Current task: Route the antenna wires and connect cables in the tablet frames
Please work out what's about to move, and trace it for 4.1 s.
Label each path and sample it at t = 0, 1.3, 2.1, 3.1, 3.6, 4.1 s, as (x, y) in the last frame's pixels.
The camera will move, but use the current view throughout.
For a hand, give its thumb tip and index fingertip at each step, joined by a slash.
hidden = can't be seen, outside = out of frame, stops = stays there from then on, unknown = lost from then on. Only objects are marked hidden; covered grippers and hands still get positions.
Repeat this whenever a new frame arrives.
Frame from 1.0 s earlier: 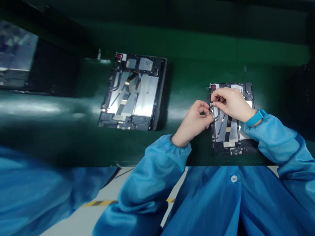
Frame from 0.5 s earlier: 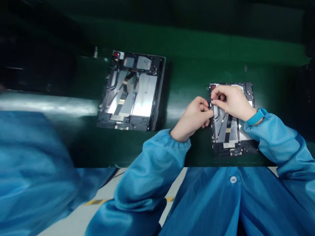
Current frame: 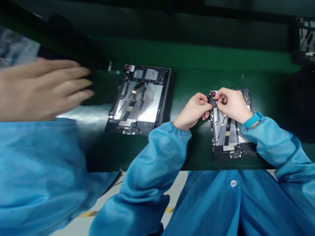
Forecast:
open black tablet frame with silver panels: (232, 124) (141, 101) stops
open black tablet frame with silver panels: (306, 39) (306, 39) (299, 32) (235, 136) (234, 130) (237, 127)
left hand: (213, 108)/(207, 99) (189, 67)/(181, 45) (276, 46)/(274, 46) (220, 119)/(222, 120) (200, 124)/(199, 121) (217, 116)/(215, 112)
right hand: (220, 103)/(215, 100) (239, 118)/(236, 111) (237, 117)/(235, 116) (227, 93)/(228, 96) (235, 111)/(233, 115) (234, 120)/(233, 124)

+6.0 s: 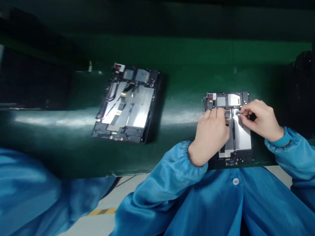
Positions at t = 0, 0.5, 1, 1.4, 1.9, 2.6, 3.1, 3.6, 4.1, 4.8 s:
left hand: (219, 124)/(223, 120) (237, 108)/(238, 111) (239, 108)/(239, 111) (238, 106)/(238, 111) (239, 104)/(238, 107) (241, 104)/(239, 108) (242, 104)/(240, 107) (224, 99)/(228, 93) (201, 131)/(207, 130) (209, 139)/(204, 116)
right hand: (243, 115)/(240, 116) (248, 109)/(252, 107) (249, 109)/(255, 108) (250, 109)/(257, 106) (243, 108)/(248, 102) (243, 109)/(250, 103) (244, 108)/(251, 102) (247, 106)/(251, 99) (218, 128)/(212, 125) (221, 135)/(218, 140)

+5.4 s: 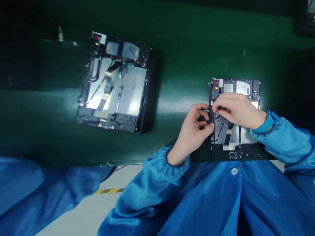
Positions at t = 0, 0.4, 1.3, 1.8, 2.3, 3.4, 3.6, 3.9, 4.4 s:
open black tablet frame with silver panels: (236, 119) (235, 119) (235, 120) (235, 121) (235, 121) (236, 121) (207, 113) (87, 86) (87, 86)
open black tablet frame with silver panels: (306, 14) (306, 14) (306, 14) (306, 14) (306, 14) (306, 14) (306, 14) (306, 14) outside
left hand: (214, 125)/(208, 109) (214, 121)/(208, 109) (213, 114)/(207, 110) (213, 114)/(206, 110) (211, 108)/(204, 101) (218, 110)/(215, 94) (190, 98)/(183, 75) (72, 52)/(50, 31) (237, 10)/(230, 9)
right hand: (218, 108)/(215, 114) (217, 107)/(214, 113) (218, 98)/(214, 104) (217, 99)/(214, 104) (219, 92)/(216, 89) (246, 115)/(259, 92) (232, 119)/(246, 88) (242, 106)/(244, 90) (240, 105)/(238, 93)

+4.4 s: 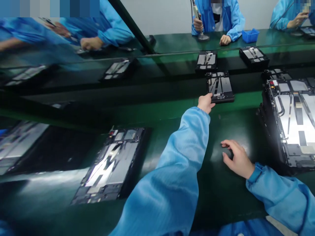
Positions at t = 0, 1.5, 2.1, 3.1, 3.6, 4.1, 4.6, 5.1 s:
open black tablet frame with silver panels: (220, 87) (213, 166) (203, 172) (203, 170) (205, 170) (209, 169) stops
right hand: (226, 154)/(220, 145) (206, 128)/(215, 130) (211, 148)/(211, 152) (211, 154)/(209, 159) (213, 155)/(209, 158) (221, 138)/(217, 137) (224, 144)/(227, 141) (226, 141)/(229, 139)

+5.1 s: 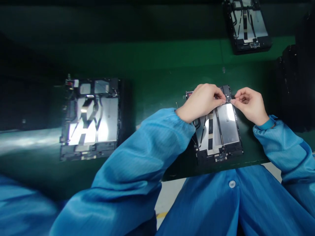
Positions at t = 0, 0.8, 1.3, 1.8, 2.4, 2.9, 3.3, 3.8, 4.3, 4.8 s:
left hand: (222, 100)/(223, 103) (224, 96)/(224, 98) (224, 97)/(223, 99) (183, 137)/(188, 138) (199, 140)/(192, 117) (201, 141)/(193, 117) (198, 137)/(192, 116) (198, 131)/(190, 114) (196, 124)/(190, 113) (195, 124)/(189, 111)
right hand: (230, 101)/(234, 98) (227, 100)/(231, 94) (228, 101)/(231, 96) (216, 115)/(213, 109) (199, 127)/(198, 133) (204, 125)/(200, 130) (195, 121)/(195, 127) (196, 121)/(194, 126) (197, 110)/(192, 114) (196, 104)/(192, 108)

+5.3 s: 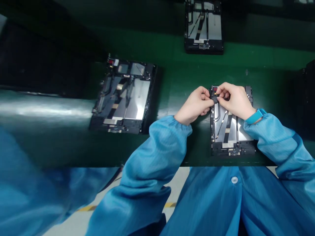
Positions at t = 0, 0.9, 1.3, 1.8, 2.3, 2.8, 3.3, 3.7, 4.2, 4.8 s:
open black tablet frame with silver panels: (232, 121) (231, 122) (198, 116) (130, 103) stops
open black tablet frame with silver panels: (204, 27) (204, 27) (204, 27) (204, 27) (222, 7) (244, 122) (239, 135) (238, 131) (237, 128) (237, 127)
left hand: (214, 106)/(208, 95) (212, 115)/(210, 101) (179, 103)/(176, 92) (153, 43)/(150, 45) (167, 33)/(169, 30) (225, 139)/(218, 137) (218, 128)/(218, 122) (220, 101)/(217, 104) (220, 102)/(216, 105) (204, 113)/(203, 112)
right hand: (220, 98)/(216, 96) (240, 122)/(245, 106) (231, 117)/(230, 106) (232, 118)/(228, 112) (229, 117)/(225, 111) (259, 93)/(259, 87) (249, 100)/(248, 94) (244, 101)/(238, 98) (240, 96)/(236, 99) (236, 107)/(233, 109)

